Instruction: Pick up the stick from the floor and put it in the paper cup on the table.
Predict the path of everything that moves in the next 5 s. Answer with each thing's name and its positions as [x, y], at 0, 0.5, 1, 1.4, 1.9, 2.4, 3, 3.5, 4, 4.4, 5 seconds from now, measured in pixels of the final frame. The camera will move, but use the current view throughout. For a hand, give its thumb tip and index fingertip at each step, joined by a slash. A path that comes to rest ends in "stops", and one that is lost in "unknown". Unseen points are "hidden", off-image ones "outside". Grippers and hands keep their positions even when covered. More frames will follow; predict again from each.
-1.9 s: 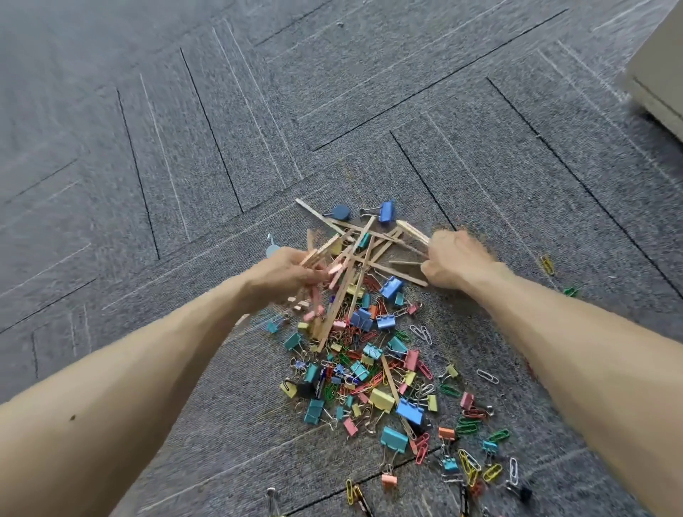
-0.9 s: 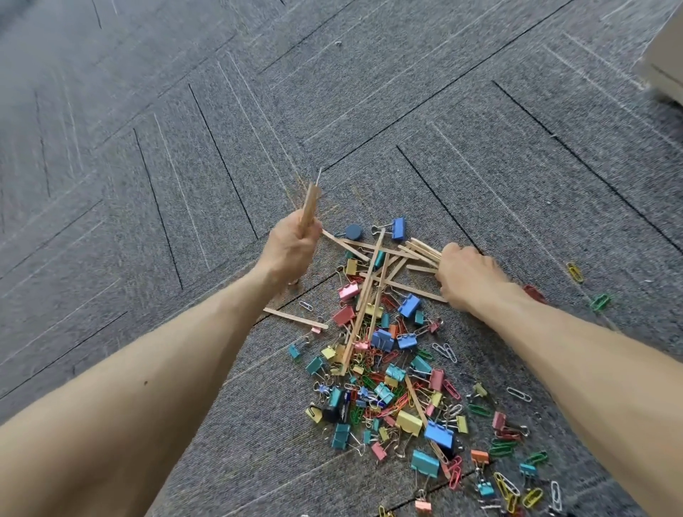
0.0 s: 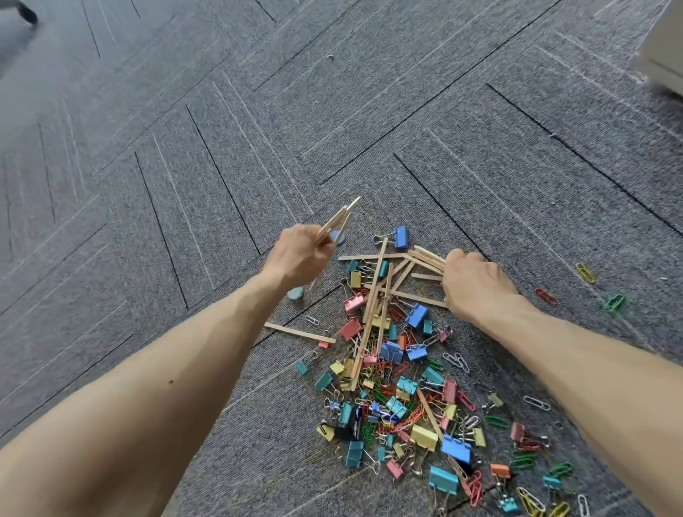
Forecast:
bundle of wooden sticks: [315, 241] [320, 242] [318, 236] [338, 245] [360, 241] [364, 259] [353, 261] [380, 271] [373, 288] [348, 269] [299, 390]
bundle of wooden sticks: [459, 274] [461, 275] [460, 274] [461, 275] [461, 276] [459, 275] [486, 269] [494, 265] [489, 283] [511, 294] [478, 344]
left hand: [327, 240]/[322, 255] [335, 253]/[331, 259] [341, 247]/[334, 250] [347, 254]/[343, 258] [383, 253]/[371, 253] [362, 271]/[364, 277] [374, 260]/[367, 276] [417, 300]/[386, 275] [385, 290]/[384, 292] [363, 270]/[368, 275] [326, 352]/[334, 358]
right hand: [460, 276]/[462, 271] [462, 278]/[462, 270] [462, 276]/[461, 268] [461, 274]/[461, 268] [464, 270]/[462, 264] [465, 269]/[463, 263] [467, 263]/[469, 278] [466, 244]/[472, 266] [458, 291]/[477, 286] [487, 287]/[495, 300] [448, 335]/[456, 347]

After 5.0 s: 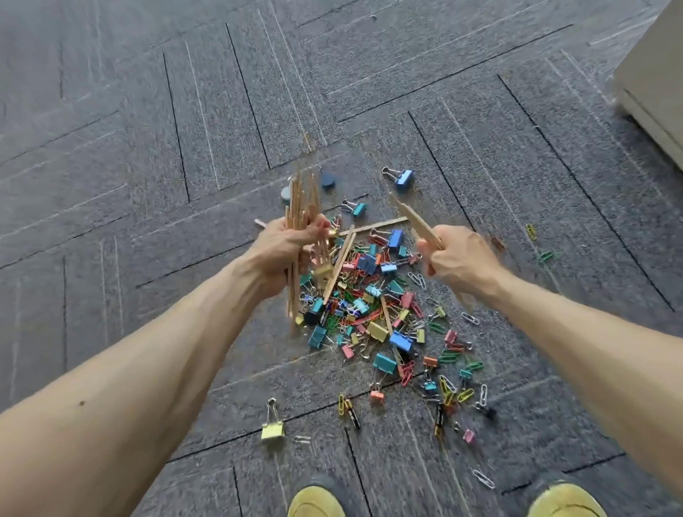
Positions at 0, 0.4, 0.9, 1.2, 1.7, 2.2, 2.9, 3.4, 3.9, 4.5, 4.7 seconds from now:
bundle of wooden sticks: [297, 247] [282, 295] [287, 299] [306, 277] [319, 267] [306, 257] [271, 239] [271, 246] [266, 112] hidden hidden
bundle of wooden sticks: [441, 250] [440, 297] [433, 296] [402, 301] [402, 282] [406, 253] [398, 210] [399, 219] [446, 108] hidden hidden
left hand: [326, 222]/[330, 230] [294, 266]/[303, 271] [302, 274]/[306, 280] [319, 261]/[320, 263] [338, 266]/[326, 269] [326, 246]/[324, 259] [288, 245]/[287, 235] [290, 241]/[287, 251] [306, 71]/[299, 90] unknown
right hand: [420, 240]/[424, 253] [415, 279]/[416, 296] [406, 277]/[408, 294] [381, 310]/[395, 312] [381, 289]/[390, 296] [389, 252]/[390, 262] [384, 216]/[390, 216] [401, 216]/[399, 225] [408, 118]/[407, 130] unknown

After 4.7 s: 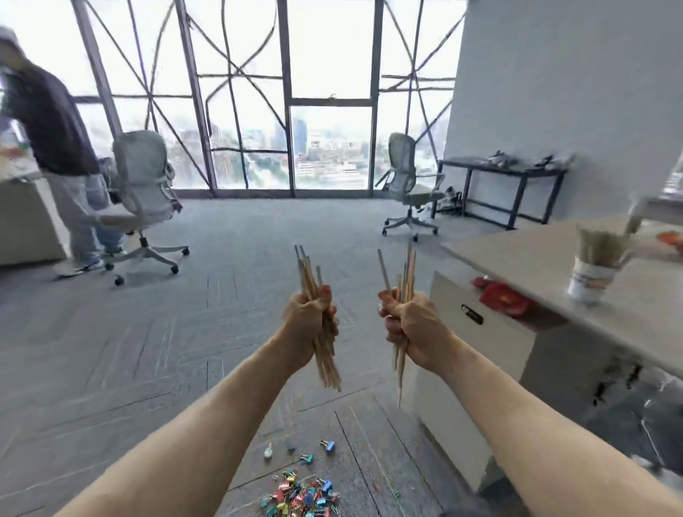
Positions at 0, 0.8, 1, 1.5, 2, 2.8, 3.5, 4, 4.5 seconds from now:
bundle of wooden sticks: [318, 320] [534, 262] [578, 241] [595, 210] [598, 194] [577, 218] [583, 237] [591, 255] [591, 255]
bundle of wooden sticks: [404, 318] outside outside outside [681, 199] [618, 225] [624, 244] [607, 256] [607, 256]
left hand: [331, 288]/[329, 300] [578, 213]/[572, 237] [623, 191]/[615, 219] [628, 172]/[623, 196] [624, 160]/[622, 178] [606, 197]/[596, 214] [623, 226]/[622, 233] [616, 189]/[614, 190] [618, 205]/[608, 202]
right hand: [383, 298]/[381, 300] outside outside outside [678, 173]/[681, 190] [610, 210]/[596, 228] [612, 234]/[615, 243] [635, 215]/[636, 206] [629, 215]/[613, 208]

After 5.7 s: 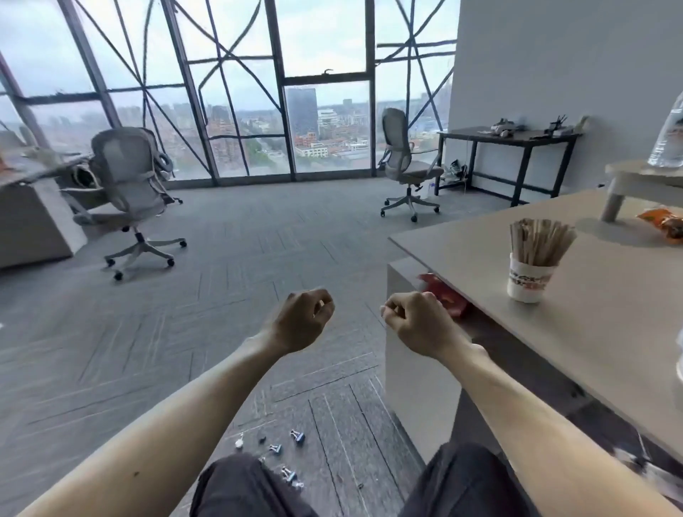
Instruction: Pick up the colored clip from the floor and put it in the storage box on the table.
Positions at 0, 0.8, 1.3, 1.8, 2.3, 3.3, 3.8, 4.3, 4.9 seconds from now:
left hand: [331, 303]/[330, 312] outside outside outside outside outside outside outside outside
right hand: [383, 307]/[386, 318] outside outside outside outside outside outside outside outside

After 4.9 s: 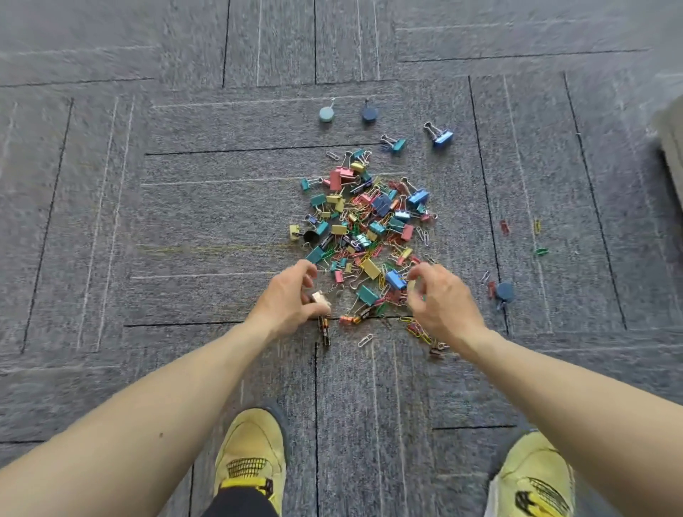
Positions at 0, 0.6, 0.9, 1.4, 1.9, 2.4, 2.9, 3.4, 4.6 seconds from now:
pile of colored clips: [365, 232] [375, 243] [374, 238] [381, 237] [381, 237] [383, 251] [382, 256] [396, 254] [387, 258]
round blue clip: [505, 291] [439, 263] [433, 260] [432, 260] [432, 260] [432, 260] [432, 260] [432, 260] [433, 249]
blue binder clip: [442, 138] [442, 138] [442, 138] [442, 138] [442, 139] [420, 184] [396, 231] hidden hidden
left hand: [329, 308]/[317, 277] [360, 222]/[336, 185] [355, 172]/[334, 144] [395, 136]/[379, 108] [464, 164]/[464, 135] [406, 247]/[417, 218] [379, 202]/[365, 165] [385, 242]/[392, 203] [370, 298]/[372, 248]
right hand: [408, 284]/[407, 276] [447, 272]/[440, 254] [438, 272]/[457, 257] [444, 272]/[457, 255] [447, 267]/[457, 251] [440, 272]/[456, 255] [438, 273]/[456, 254] [436, 275]/[455, 259] [389, 298]/[390, 253]

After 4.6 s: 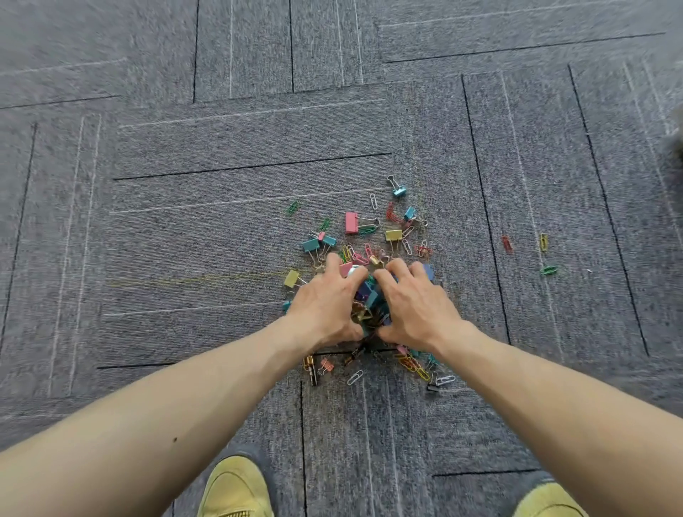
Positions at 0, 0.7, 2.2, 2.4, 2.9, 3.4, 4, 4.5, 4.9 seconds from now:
pile of colored clips: [368, 301] [391, 322] [391, 322] hidden hidden hidden hidden hidden hidden
left hand: [359, 330]/[359, 274] [358, 286]/[359, 264] unknown
right hand: [379, 329]/[380, 279] [376, 286]/[380, 282] unknown

